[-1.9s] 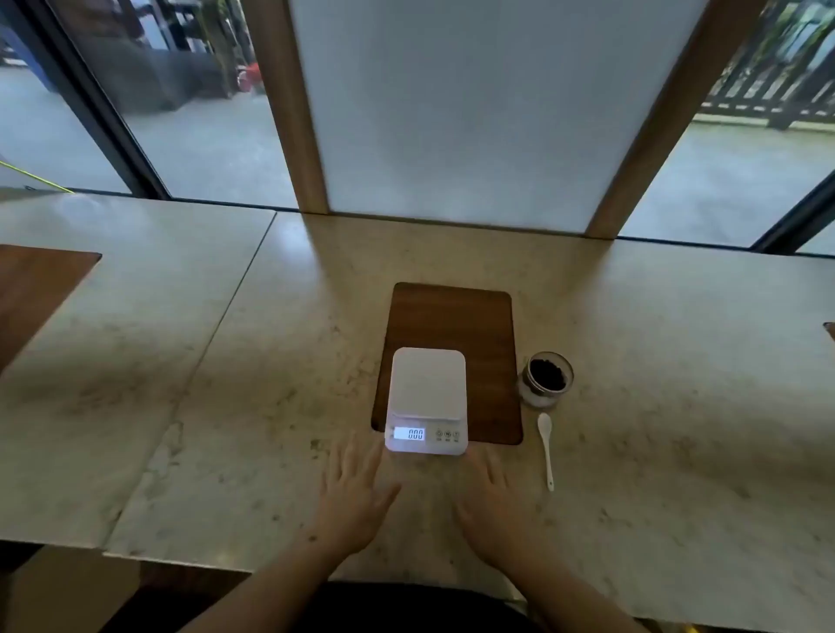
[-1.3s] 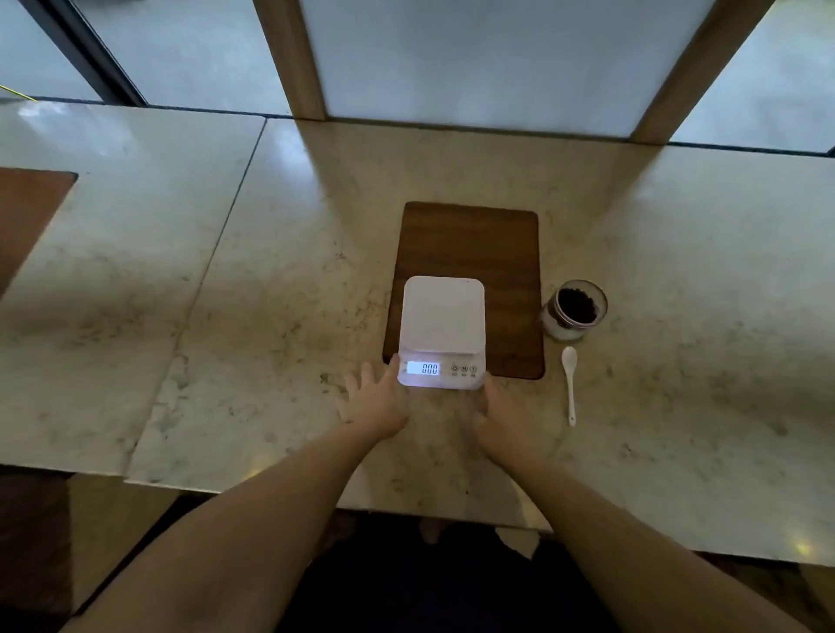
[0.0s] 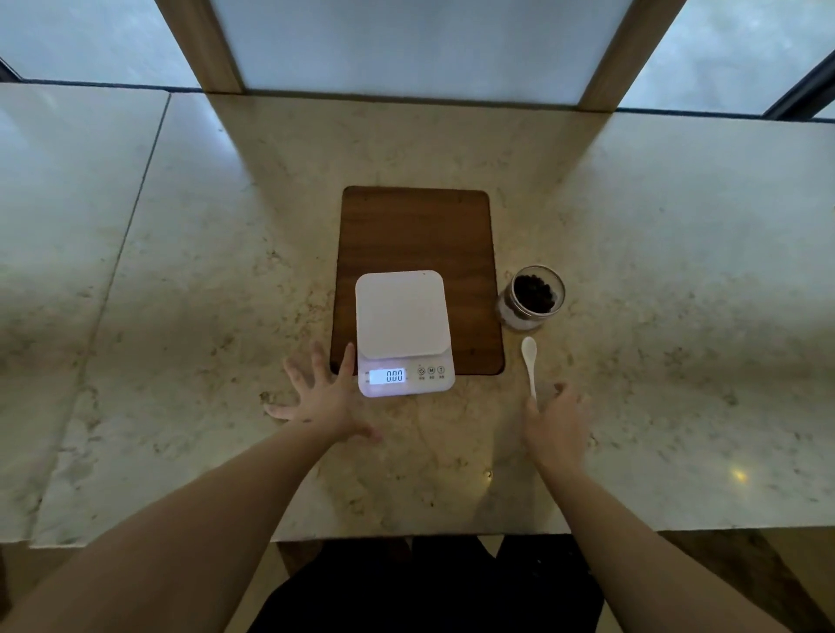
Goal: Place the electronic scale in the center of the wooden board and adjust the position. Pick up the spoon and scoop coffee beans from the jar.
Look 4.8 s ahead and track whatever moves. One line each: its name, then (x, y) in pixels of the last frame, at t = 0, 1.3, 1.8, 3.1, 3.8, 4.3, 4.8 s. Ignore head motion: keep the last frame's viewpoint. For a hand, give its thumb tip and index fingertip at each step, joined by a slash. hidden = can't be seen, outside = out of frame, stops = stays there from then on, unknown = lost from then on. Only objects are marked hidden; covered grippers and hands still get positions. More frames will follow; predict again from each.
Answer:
small white spoon: (531, 367) (441, 351) (445, 349) (551, 307) (548, 307) (545, 307) (561, 289)
right hand: (530, 399)/(555, 391) (457, 379)/(445, 389) (460, 372)/(448, 384) (565, 313)/(558, 316) (561, 316)/(560, 317) (561, 321)/(564, 319) (583, 306)/(580, 314)

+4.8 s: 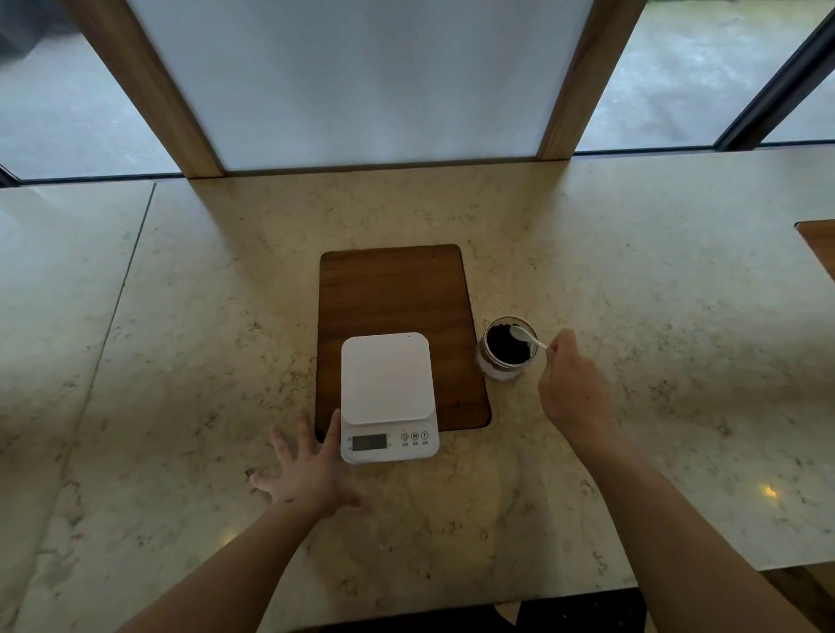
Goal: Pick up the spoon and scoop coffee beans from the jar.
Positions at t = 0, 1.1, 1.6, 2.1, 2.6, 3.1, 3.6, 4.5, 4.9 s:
small white spoon: (532, 339) (522, 360) (520, 364) (519, 365) (517, 363) (514, 362) (514, 365) (513, 360) (523, 354)
right hand: (557, 353)/(555, 361) (541, 365)/(527, 375) (535, 371)/(521, 379) (533, 373)/(519, 382) (531, 373)/(517, 382) (531, 374)/(515, 385) (526, 378)/(512, 385) (532, 373)/(514, 383) (545, 370)/(529, 377)

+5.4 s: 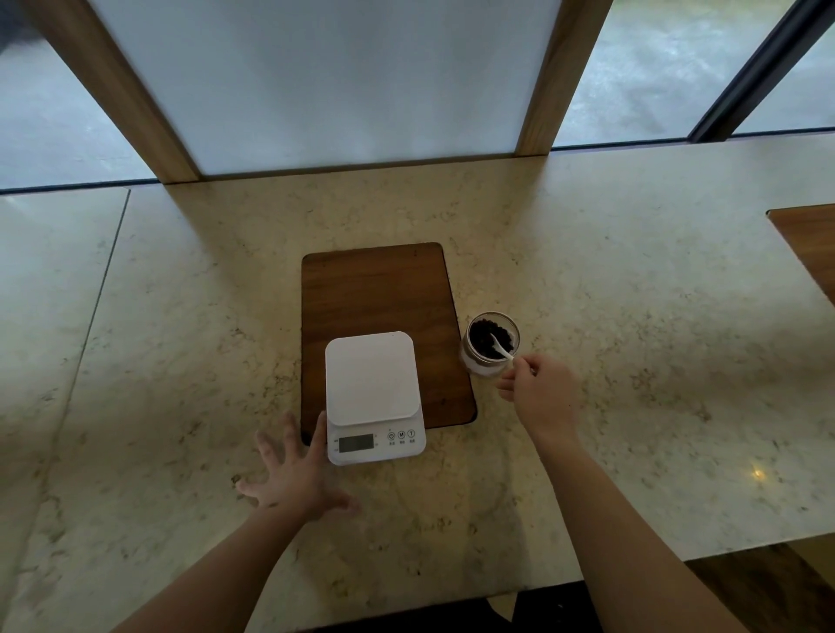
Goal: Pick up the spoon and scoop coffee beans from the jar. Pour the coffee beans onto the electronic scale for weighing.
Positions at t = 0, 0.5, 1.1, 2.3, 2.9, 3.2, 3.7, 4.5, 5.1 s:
small white spoon: (502, 350) (499, 354) (498, 358) (499, 357) (500, 356) (501, 353) (492, 351) (416, 362) (392, 379)
spoonful of coffee beans: hidden hidden hidden (481, 333) (482, 332) (483, 330) (474, 330) (396, 346) (373, 365)
right hand: (523, 360)/(506, 372) (516, 364)/(502, 372) (512, 368)/(501, 375) (512, 371)/(500, 373) (514, 370)/(502, 374) (516, 367)/(503, 372) (509, 365)/(496, 372) (441, 374)/(427, 380) (414, 389)/(403, 397)

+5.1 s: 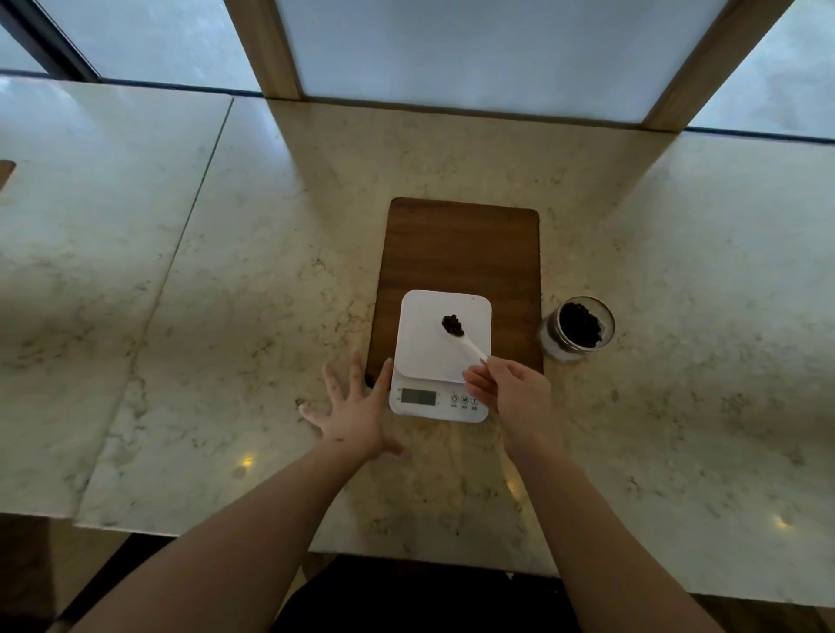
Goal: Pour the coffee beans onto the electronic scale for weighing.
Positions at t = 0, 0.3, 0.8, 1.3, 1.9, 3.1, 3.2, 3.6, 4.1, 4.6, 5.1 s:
small white spoon: (470, 343) (471, 347) (472, 345) (471, 340) (475, 340) (478, 329) (481, 326) (496, 342) (492, 353) (584, 334) (603, 334)
right hand: (490, 359)/(478, 364) (492, 360)/(481, 364) (493, 359)/(483, 361) (492, 353)/(481, 356) (499, 353)/(489, 352) (500, 350)/(502, 344) (504, 349)/(506, 342) (520, 365)/(517, 358) (515, 375)/(510, 375) (600, 358)/(597, 360) (620, 345)/(613, 353)

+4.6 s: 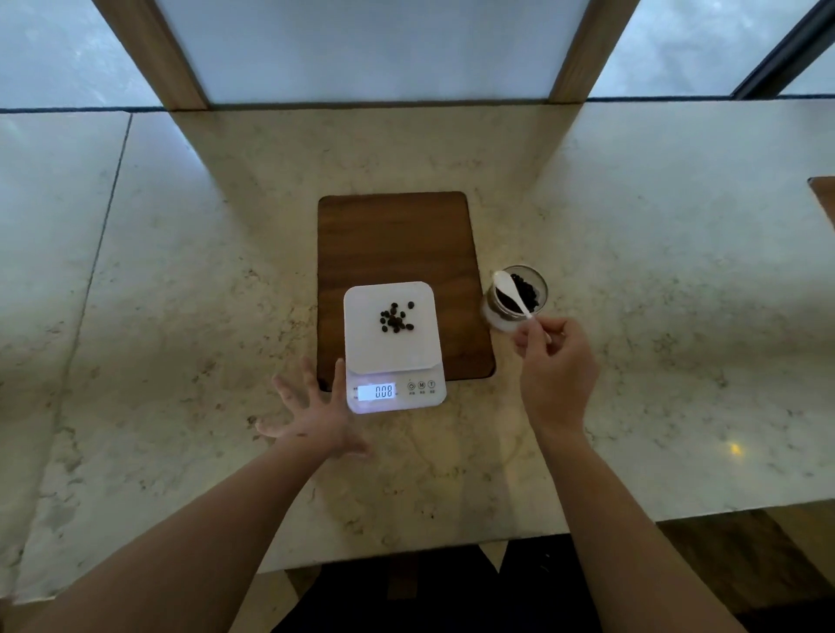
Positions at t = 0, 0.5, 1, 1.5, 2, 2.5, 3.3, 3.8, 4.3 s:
small white spoon: (517, 299) (537, 297) (523, 309) (520, 310) (520, 312) (520, 308) (528, 306) (527, 311) (526, 313)
right hand: (535, 319)/(532, 321) (554, 305)/(549, 314) (542, 317)/(534, 321) (537, 319)/(531, 323) (532, 323)/(529, 327) (534, 324)/(527, 326) (550, 319)/(541, 321) (544, 322)/(541, 322) (539, 325)/(535, 324)

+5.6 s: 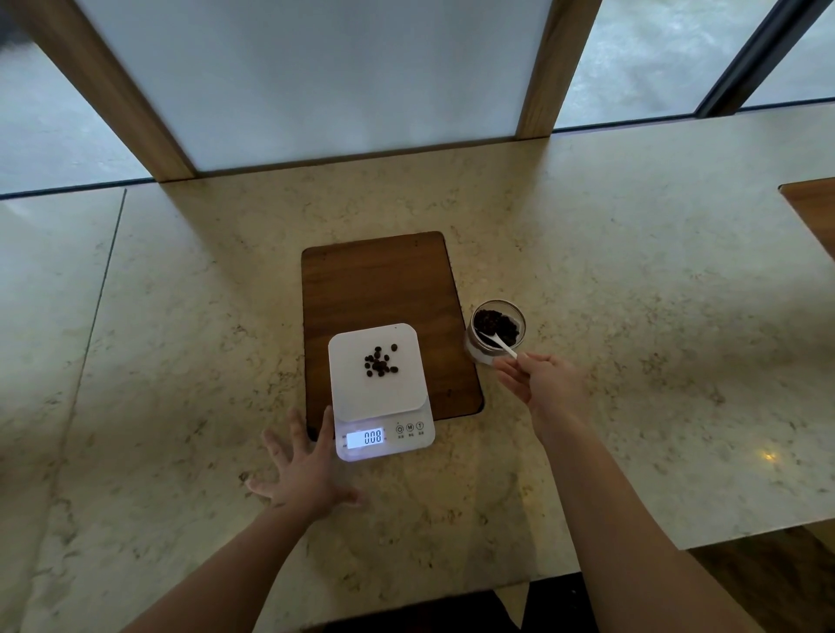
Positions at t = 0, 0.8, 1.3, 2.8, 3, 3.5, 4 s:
small white spoon: (504, 346) (509, 347) (510, 339) (407, 361) stops
spoonful of coffee beans: (485, 324) (489, 322) (490, 315) (385, 349) (384, 352) (379, 359) (379, 359)
right hand: (519, 359)/(516, 356) (524, 360)/(521, 360) (527, 354)/(523, 353) (431, 370)/(426, 373) stops

